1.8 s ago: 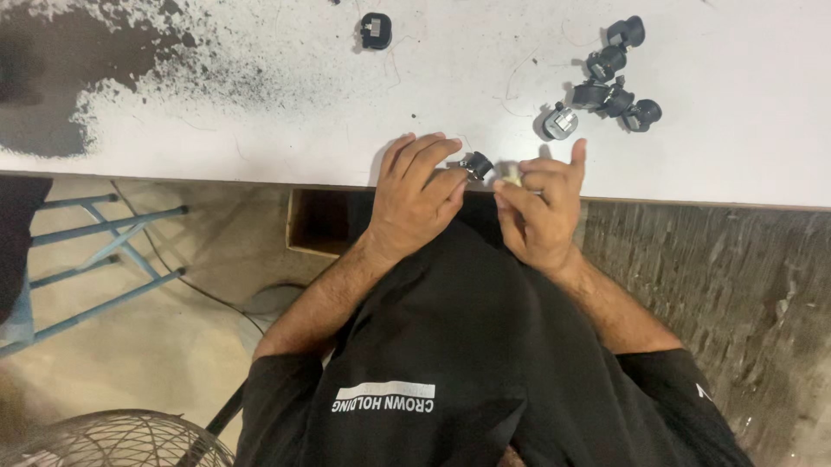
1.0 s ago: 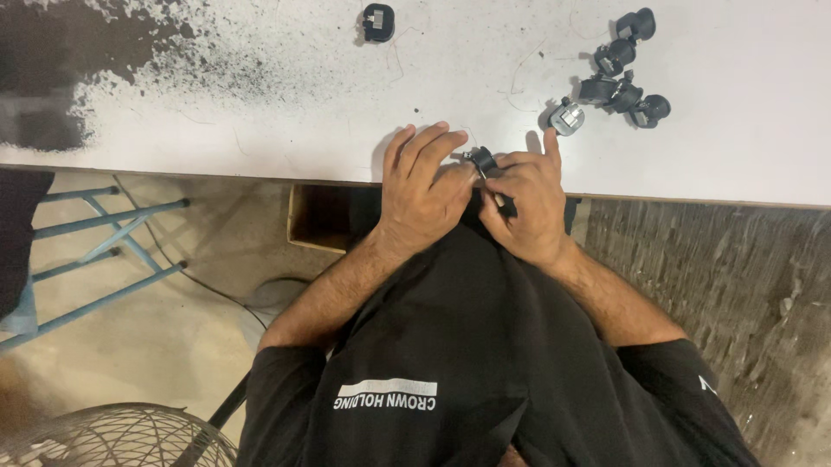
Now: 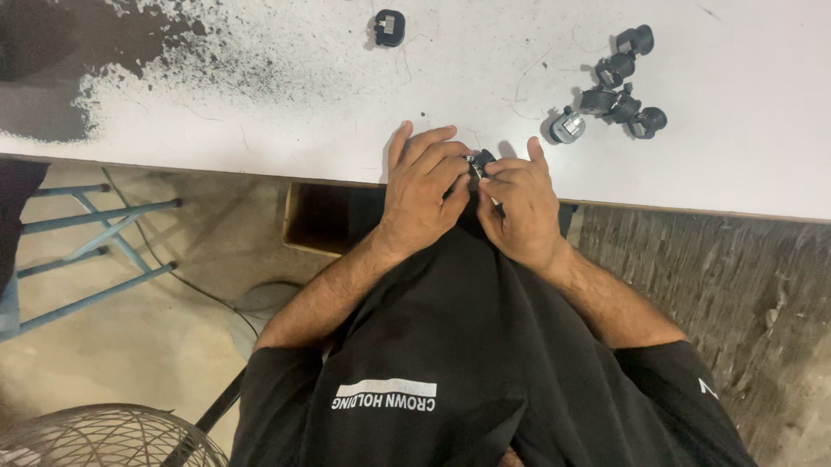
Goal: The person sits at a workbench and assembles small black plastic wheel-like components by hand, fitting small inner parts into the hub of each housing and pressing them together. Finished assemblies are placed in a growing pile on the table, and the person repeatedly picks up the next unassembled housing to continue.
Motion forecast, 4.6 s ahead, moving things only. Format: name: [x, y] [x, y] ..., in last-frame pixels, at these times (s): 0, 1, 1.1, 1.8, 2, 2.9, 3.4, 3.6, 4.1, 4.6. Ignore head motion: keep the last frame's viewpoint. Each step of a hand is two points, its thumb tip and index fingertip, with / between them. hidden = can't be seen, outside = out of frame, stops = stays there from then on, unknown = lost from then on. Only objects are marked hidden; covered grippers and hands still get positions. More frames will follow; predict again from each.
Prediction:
small blade with taped handle: [488, 189] [495, 140] [497, 140] [504, 141] [497, 187] [496, 190] [497, 175] [545, 125] [506, 120] [525, 138]
small black plastic coil bobbin: [482, 162] [477, 166] [477, 164] [478, 167] [480, 180] [482, 166] [489, 160] [533, 109] [566, 81] [566, 81]
small black plastic coil bobbin: [388, 29] [388, 29] [388, 29] [388, 29] [388, 29] [388, 29] [388, 29] [388, 29] [473, 138] [505, 167]
left hand: [463, 178]/[467, 172] [459, 172]/[458, 159] [450, 175]/[451, 164] [455, 174]/[446, 172] [467, 178]/[455, 175] [468, 179]/[458, 178] [475, 176]/[466, 173] [412, 71]/[398, 44] [452, 140]/[456, 126] [470, 185]/[486, 160]
right hand: [486, 187]/[486, 188] [475, 185]/[488, 157] [474, 183]/[490, 157] [482, 185]/[495, 165] [492, 193]/[495, 187] [490, 191]/[499, 182] [499, 182]/[498, 177] [544, 134]/[549, 126] [474, 172]/[490, 132] [497, 183]/[510, 156]

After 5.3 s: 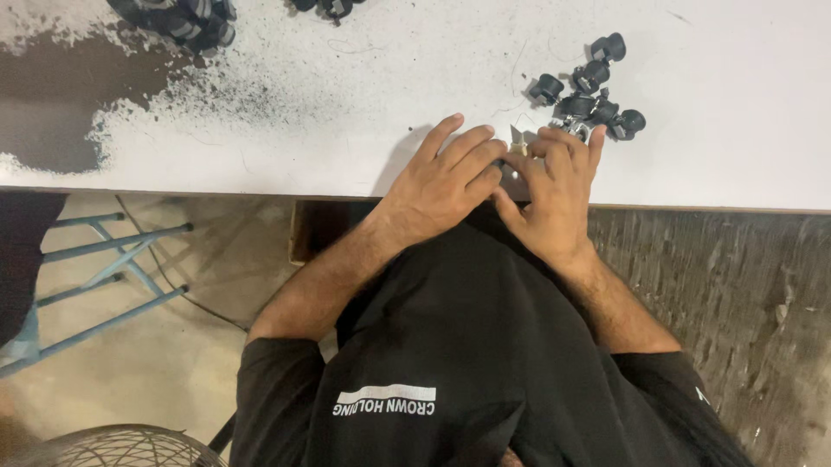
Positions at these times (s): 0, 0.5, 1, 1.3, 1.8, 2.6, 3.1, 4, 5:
small blade with taped handle: [518, 143] [505, 195] [483, 207] [484, 204] [483, 209] [473, 195] [486, 151] [492, 160] [480, 201]
small black plastic coil bobbin: [501, 169] [474, 172] [469, 176] [466, 175] [465, 175] [462, 173] [463, 170] [464, 175] [469, 177]
left hand: [488, 186]/[489, 170] [462, 193]/[460, 184] [453, 188]/[452, 182] [451, 192]/[451, 186] [452, 189]/[450, 184] [445, 188]/[442, 179] [450, 172]/[443, 170] [445, 185]/[436, 182] [455, 190]/[447, 185]
right hand: [498, 190]/[508, 157] [501, 202]/[507, 193] [480, 207]/[481, 201] [478, 202]/[480, 195] [475, 203]/[478, 197] [478, 202]/[473, 198] [462, 190]/[473, 163] [475, 190]/[478, 173] [477, 208]/[482, 202]

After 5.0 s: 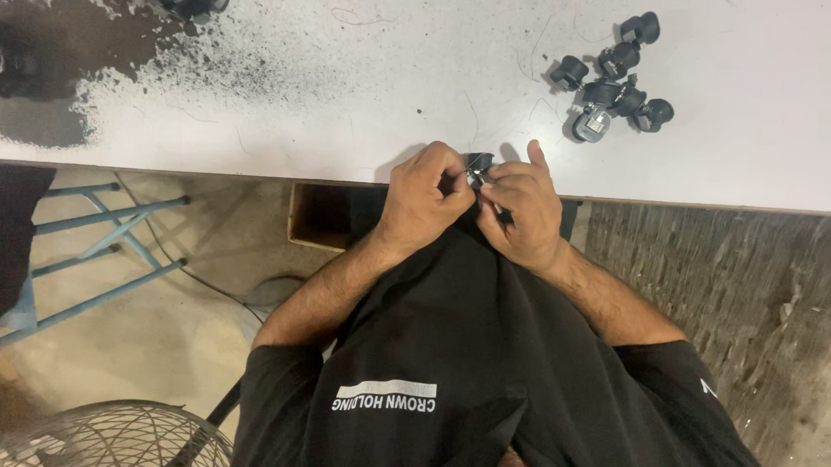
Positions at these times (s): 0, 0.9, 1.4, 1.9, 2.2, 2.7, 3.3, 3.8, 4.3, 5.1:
small blade with taped handle: [487, 189] [573, 132] [571, 63] outside [521, 40] [452, 167] [566, 121] [547, 150] [499, 159] [499, 178]
small black plastic coil bobbin: [478, 165] [556, 120] hidden hidden hidden hidden hidden hidden hidden hidden
bunch of small black coil bobbins: [619, 84] [619, 84] [652, 60] hidden hidden hidden hidden hidden hidden hidden
black stator ring with metal hub: [192, 5] [192, 5] [192, 5] [192, 5] [192, 5] outside [304, 81] [467, 152] [457, 158] [465, 156]
black stator ring with metal hub: hidden outside outside outside outside outside [316, 80] [302, 87] stops
black stator ring with metal hub: hidden outside outside outside outside outside [322, 85] [304, 91] stops
left hand: [462, 177]/[453, 172] [413, 121]/[411, 118] [362, 146]/[363, 146] [181, 198]/[179, 202] [188, 207]/[174, 209] outside [339, 117]/outside [483, 183]/[469, 129] [446, 191]/[444, 162] [466, 171]/[466, 157]
right hand: [483, 195]/[489, 191] [565, 134]/[580, 130] [573, 79]/[591, 75] outside [523, 45]/[526, 11] [458, 177]/[457, 177] [565, 133]/[577, 128] [542, 158]/[560, 146] [489, 160]/[503, 149] [490, 174]/[494, 163]

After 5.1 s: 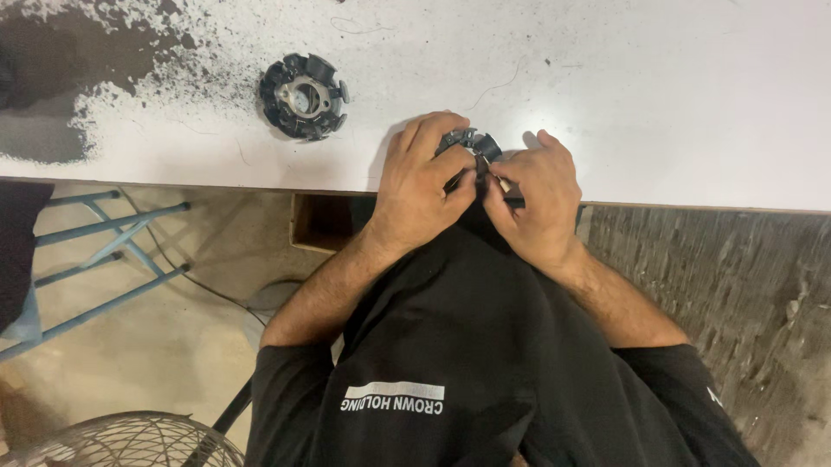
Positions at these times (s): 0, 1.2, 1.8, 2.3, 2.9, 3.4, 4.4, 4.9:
small blade with taped handle: [501, 183] [506, 173] [502, 161] [495, 182] [486, 170] [623, 120] [493, 171] [493, 174]
black stator ring with metal hub: [467, 162] [465, 163] [465, 165] [472, 168] [475, 170] [610, 92] [619, 87] [619, 87]
black stator ring with metal hub: [303, 97] [303, 97] [303, 97] [303, 97] [303, 97] [368, 112] [462, 155] [463, 155]
left hand: [468, 176]/[468, 163] [463, 160]/[461, 133] [458, 164]/[461, 147] [456, 165]/[455, 151] [461, 170]/[460, 157] [409, 146]/[351, 51] [460, 169]/[457, 156] [458, 158]/[451, 152]
right hand: [492, 178]/[496, 168] [495, 169]/[507, 159] [489, 163]/[497, 152] [483, 179]/[492, 172] [486, 175]/[490, 176] [617, 130]/[635, 123] [485, 169]/[489, 161] [487, 175]/[491, 164]

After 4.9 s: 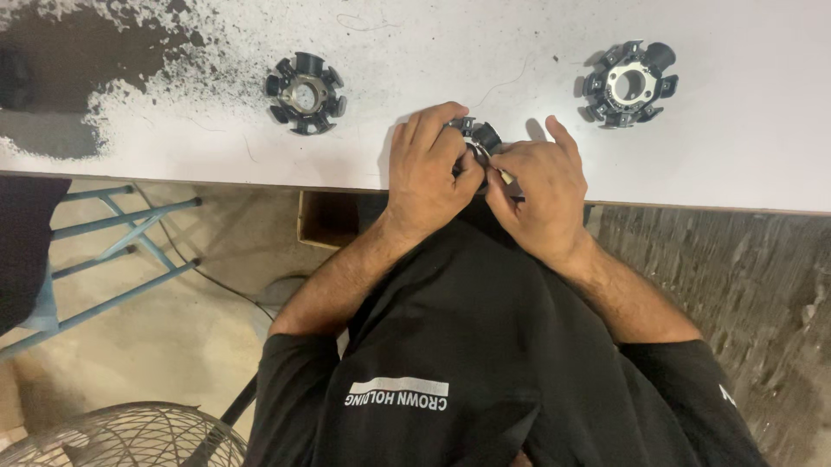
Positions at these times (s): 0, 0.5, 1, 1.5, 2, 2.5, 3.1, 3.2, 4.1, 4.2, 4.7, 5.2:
small blade with taped handle: [500, 173] [515, 167] [505, 161] [501, 172] [497, 176] [492, 172] [490, 170] [489, 171] [566, 159] [532, 170] [506, 174] [508, 173]
black stator ring with metal hub: [469, 153] [468, 156] [468, 157] [471, 161] [474, 162] [474, 164] [474, 163] [474, 163] [674, 94] stops
black stator ring with metal hub: [305, 93] [305, 93] [305, 93] [305, 93] [305, 93] [305, 93] [305, 93] [305, 93] [477, 166] [484, 164] stops
left hand: [464, 156]/[458, 150] [465, 153]/[453, 133] [449, 146]/[446, 130] [456, 152]/[463, 132] [457, 151]/[454, 142] [457, 169]/[456, 156] [457, 166]/[455, 156] [457, 169]/[456, 158] [488, 201]/[470, 142] [484, 192]/[474, 147] [469, 169]/[470, 153] [474, 156]/[470, 153]
right hand: [494, 173]/[497, 163] [506, 167]/[515, 156] [496, 160]/[503, 150] [492, 169]/[499, 160] [488, 172]/[494, 166] [487, 174]/[493, 168] [486, 176]/[492, 171] [487, 173]/[491, 170] [563, 168]/[583, 160] [530, 176]/[546, 168] [498, 171]/[504, 162] [500, 172]/[509, 161]

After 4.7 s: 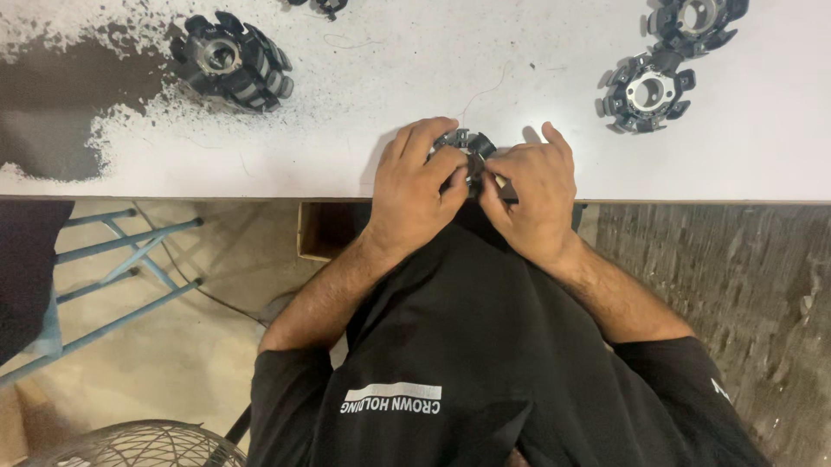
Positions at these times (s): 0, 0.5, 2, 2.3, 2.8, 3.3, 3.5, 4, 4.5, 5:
small blade with taped handle: [496, 178] [498, 177] [503, 158] [502, 170] [495, 182] [500, 177] [584, 151] [660, 96] [634, 117] [501, 172]
black stator ring with metal hub: [465, 162] [466, 159] [467, 162] [471, 167] [474, 170] [481, 168] [554, 142] [633, 102] stops
black stator ring with metal hub: [219, 56] [219, 56] [219, 56] [219, 56] [219, 56] [219, 56] [228, 59] [319, 135] [451, 165] [472, 159]
stack of black stator rings: [244, 73] [244, 73] [244, 73] [244, 73] [244, 73] [244, 73] [248, 74] [330, 140] [321, 126] [321, 126]
left hand: [460, 175]/[460, 159] [464, 162]/[460, 160] [447, 153]/[448, 139] [459, 151]/[461, 135] [452, 164]/[456, 152] [453, 163]/[454, 153] [295, 73]/[203, 18] [360, 164]/[289, 56] [473, 192]/[476, 88] [474, 169]/[467, 154]
right hand: [488, 176]/[493, 166] [490, 177]/[497, 165] [492, 158]/[500, 148] [492, 165]/[498, 159] [486, 179]/[494, 174] [493, 175]/[497, 167] [567, 139]/[578, 133] [660, 119]/[668, 105] [628, 124]/[646, 118] [497, 177]/[507, 165]

